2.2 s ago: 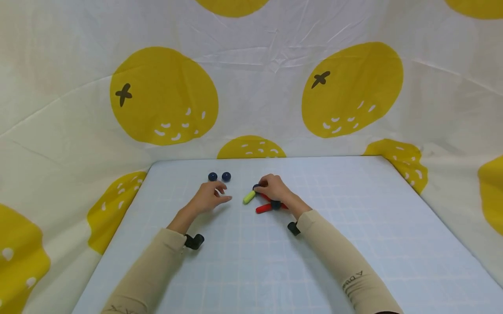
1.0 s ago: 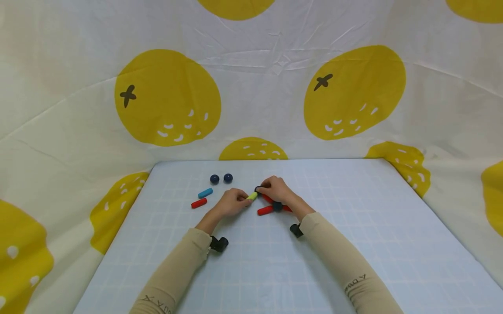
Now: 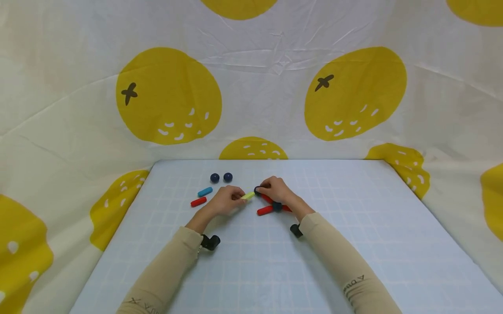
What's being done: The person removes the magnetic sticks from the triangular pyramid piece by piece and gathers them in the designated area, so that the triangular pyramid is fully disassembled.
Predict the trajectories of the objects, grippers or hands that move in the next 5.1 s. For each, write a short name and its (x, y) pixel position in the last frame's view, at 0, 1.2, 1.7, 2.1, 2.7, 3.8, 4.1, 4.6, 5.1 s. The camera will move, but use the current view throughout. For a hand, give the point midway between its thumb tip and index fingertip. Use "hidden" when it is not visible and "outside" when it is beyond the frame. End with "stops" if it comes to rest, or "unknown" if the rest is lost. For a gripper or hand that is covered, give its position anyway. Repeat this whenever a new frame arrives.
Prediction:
yellow-green magnetic stick: (248, 196) (192, 190) stops
left hand: (245, 201) (187, 195) (187, 196) (187, 196) (185, 197) (251, 201) stops
right hand: (257, 189) (257, 189) (257, 189) (259, 190) (265, 198) (263, 204) stops

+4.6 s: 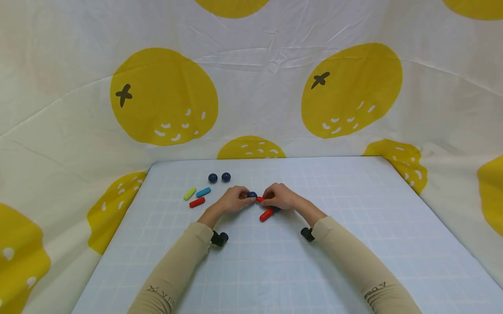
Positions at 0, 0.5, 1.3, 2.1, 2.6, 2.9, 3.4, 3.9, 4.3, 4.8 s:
dark blue magnetic ball: (251, 195) (252, 195) (250, 195) (241, 179) stops
red magnetic stick: (261, 200) (261, 200) (261, 200) (260, 201) (261, 201) (263, 201) (263, 201) (264, 202) (262, 200) (243, 197)
left hand: (251, 199) (251, 198) (249, 198) (241, 181) (239, 179) (239, 182) (255, 202) (262, 206) (261, 206) (241, 202)
right hand: (261, 204) (260, 205) (261, 206) (261, 206) (261, 204) (269, 198) (274, 207) stops

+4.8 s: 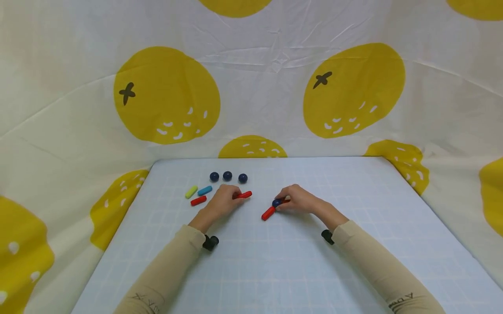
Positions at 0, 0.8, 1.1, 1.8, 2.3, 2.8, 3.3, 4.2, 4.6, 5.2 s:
red magnetic stick: (244, 195) (220, 194) stops
red magnetic stick: (268, 213) (268, 212) (267, 212) (266, 211) (266, 205) (265, 205) (266, 205) (224, 206) (221, 206) (220, 205)
red magnetic stick: (285, 201) hidden hidden hidden hidden (290, 208) (289, 208) (289, 209) (287, 211) (279, 214)
left hand: (243, 201) (216, 201) (216, 202) (245, 213) (264, 210) (265, 209) (265, 211) (223, 210) (218, 209) (215, 211)

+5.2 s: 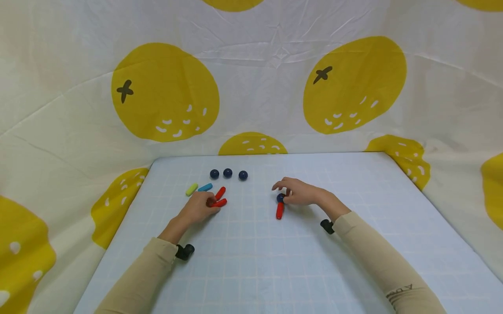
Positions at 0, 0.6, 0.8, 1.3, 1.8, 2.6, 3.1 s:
red magnetic stick: (280, 211) (274, 211) (271, 208) (270, 205) (270, 204) (247, 201) (237, 206)
dark blue magnetic ball: (281, 198) (278, 199) (279, 198) (279, 198) (279, 198) (279, 199) (267, 183)
left hand: (216, 208) (218, 206) (235, 210) (266, 210) (268, 209) (245, 207) (236, 212)
right hand: (278, 197) (278, 204) (278, 203) (277, 203) (277, 203) (277, 203) (264, 184)

